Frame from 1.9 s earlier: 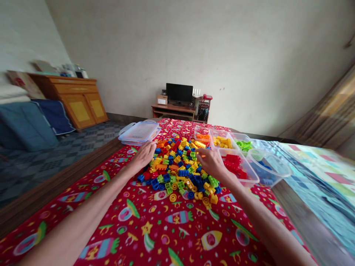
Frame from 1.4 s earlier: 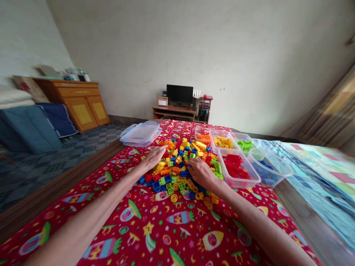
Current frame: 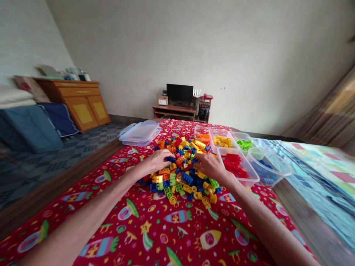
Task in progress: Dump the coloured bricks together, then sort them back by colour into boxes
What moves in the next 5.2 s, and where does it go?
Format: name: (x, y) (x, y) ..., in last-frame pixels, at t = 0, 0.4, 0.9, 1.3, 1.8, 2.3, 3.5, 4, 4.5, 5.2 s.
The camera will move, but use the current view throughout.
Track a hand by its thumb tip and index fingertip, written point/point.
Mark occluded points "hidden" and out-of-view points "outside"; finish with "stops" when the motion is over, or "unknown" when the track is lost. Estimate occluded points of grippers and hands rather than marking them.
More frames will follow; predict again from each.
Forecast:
blue bricks: (171, 159) (174, 156) (185, 157) (192, 154) (213, 146) (245, 139) hidden hidden hidden hidden
blue bricks: hidden hidden hidden hidden hidden (187, 178) (186, 176) (188, 163) (190, 165) (263, 141)
left hand: (171, 163)/(175, 159) (176, 158)/(176, 151) (186, 162)/(186, 150) (184, 163)/(187, 160) (184, 167)/(188, 168) (182, 171)/(188, 169) (178, 171)/(182, 173) (187, 167)/(187, 155) (190, 163)/(189, 155) (169, 208)/(180, 197)
right hand: (196, 164)/(195, 162) (195, 161)/(197, 157) (188, 161)/(192, 164) (193, 158)/(198, 159) (212, 148)/(211, 143) (244, 141)/(243, 136) (189, 180)/(182, 174) (192, 166)/(185, 156) (188, 168)/(182, 165) (260, 143)/(257, 142)

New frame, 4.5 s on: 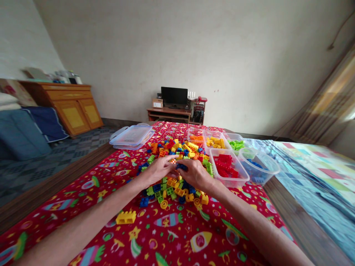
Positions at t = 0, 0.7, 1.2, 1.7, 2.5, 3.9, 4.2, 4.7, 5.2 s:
long yellow brick: (126, 217) hidden hidden hidden (145, 185) hidden (151, 191) stops
blue bricks: (181, 167) (253, 142) hidden hidden hidden hidden hidden hidden hidden
orange bricks: hidden hidden hidden hidden hidden hidden hidden (160, 149) (177, 158)
pile of mixed coloured bricks: (177, 173) (177, 173) (177, 173) (178, 171) (179, 166) (178, 163) (180, 164) (173, 166) (173, 166)
left hand: (181, 165)/(181, 158) (158, 212)/(171, 200) (140, 229)/(147, 231) (156, 192)/(166, 184) (143, 167)/(148, 161) (165, 180)/(167, 164) (169, 157)/(173, 150) (162, 149)/(163, 147) (179, 162)/(183, 153)
right hand: (179, 170)/(174, 168) (250, 144)/(248, 142) (235, 142)/(232, 141) (209, 152)/(208, 157) (164, 197)/(156, 190) (172, 185)/(172, 185) (174, 186)/(174, 185) stops

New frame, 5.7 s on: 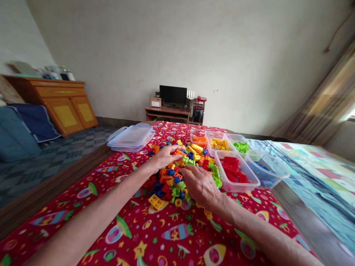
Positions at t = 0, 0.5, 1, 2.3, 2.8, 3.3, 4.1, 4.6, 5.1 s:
orange bricks: (179, 153) (182, 157) (183, 159) (194, 166) (199, 137) hidden hidden hidden hidden
orange brick: hidden hidden hidden hidden hidden hidden hidden (165, 159) (173, 163)
left hand: (185, 156)/(186, 151) (189, 161)/(189, 158) (194, 164)/(194, 156) (191, 155)/(187, 142) (176, 145)/(171, 131) (176, 149)/(180, 143) (168, 159)/(171, 161) (166, 165)/(164, 167) (167, 163)/(171, 160)
right hand: (187, 178)/(181, 174) (195, 169)/(191, 166) (191, 171)/(186, 159) (193, 175)/(192, 155) (197, 126)/(199, 116) (201, 146)/(197, 146) (178, 173)/(177, 175) (177, 176)/(178, 175) (183, 168)/(181, 166)

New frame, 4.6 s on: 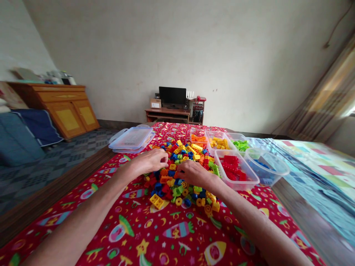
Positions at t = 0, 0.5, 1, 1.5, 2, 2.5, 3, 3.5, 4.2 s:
orange brick: (165, 160) (173, 163) (180, 156) (181, 161) (197, 125) hidden hidden hidden hidden
left hand: (166, 165)/(165, 167) (167, 163)/(171, 160) (173, 157)/(182, 144) (177, 155)/(182, 147) (174, 156)/(176, 148) (174, 156)/(178, 150) (167, 184)/(174, 173) (175, 183)/(178, 170) (179, 163)/(184, 160)
right hand: (177, 176)/(178, 175) (183, 168)/(181, 165) (184, 160)/(180, 151) (185, 165)/(184, 167) (199, 127)/(200, 127) (197, 148)/(198, 155) (191, 161)/(191, 165) (190, 167)/(185, 161) (194, 166)/(191, 164)

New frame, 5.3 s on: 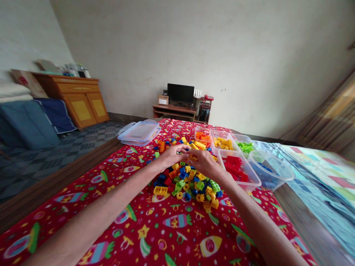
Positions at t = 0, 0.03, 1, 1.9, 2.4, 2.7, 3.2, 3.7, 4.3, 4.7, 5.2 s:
small yellow brick: (194, 157) (194, 157) (191, 157) (225, 130) hidden hidden hidden hidden hidden hidden hidden
small yellow brick: hidden hidden hidden hidden hidden hidden hidden (188, 156) (192, 159) (199, 164) (221, 138)
left hand: (191, 156)/(191, 150) (191, 156)/(192, 150) (189, 160)/(191, 152) (185, 154)/(189, 156) (191, 167)/(193, 166) (192, 179)/(198, 174) (188, 169)/(194, 165) (183, 155)/(188, 157) (190, 157)/(192, 156) (188, 157)/(189, 158) (186, 162)/(189, 164)
right hand: (189, 161)/(185, 155) (189, 160)/(186, 156) (191, 162)/(186, 157) (221, 133)/(221, 130) (206, 156)/(207, 161) (199, 174)/(200, 173) (201, 168)/(200, 167) (200, 171)/(197, 170) (195, 164)/(193, 158) (202, 166)/(203, 171) (221, 134)/(222, 136)

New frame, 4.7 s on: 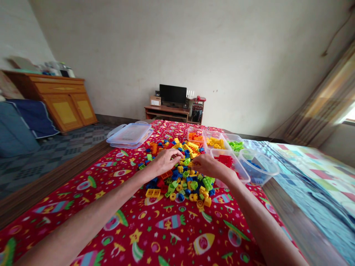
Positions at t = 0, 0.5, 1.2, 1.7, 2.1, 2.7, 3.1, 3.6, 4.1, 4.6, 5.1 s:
small yellow brick: (191, 164) (212, 138) hidden hidden hidden hidden hidden hidden hidden hidden hidden
small yellow bricks: hidden hidden hidden hidden (175, 158) (184, 158) (186, 162) (204, 146) (211, 141) hidden hidden
left hand: (180, 158)/(182, 159) (179, 163)/(182, 165) (179, 172)/(184, 169) (181, 165)/(182, 165) (175, 160)/(178, 158) (185, 159)/(183, 153) (187, 160)/(186, 156) (180, 160)/(183, 163) (203, 195)/(210, 187) (202, 197)/(203, 193) (180, 166)/(182, 165)
right hand: (194, 167)/(196, 171) (212, 135)/(213, 136) (195, 170)/(191, 170) (192, 166)/(192, 166) (198, 162)/(194, 161) (188, 163)/(182, 156) (184, 167)/(181, 163) (205, 148)/(202, 149) (210, 141)/(208, 138) (207, 148)/(204, 149) (198, 169)/(193, 163)

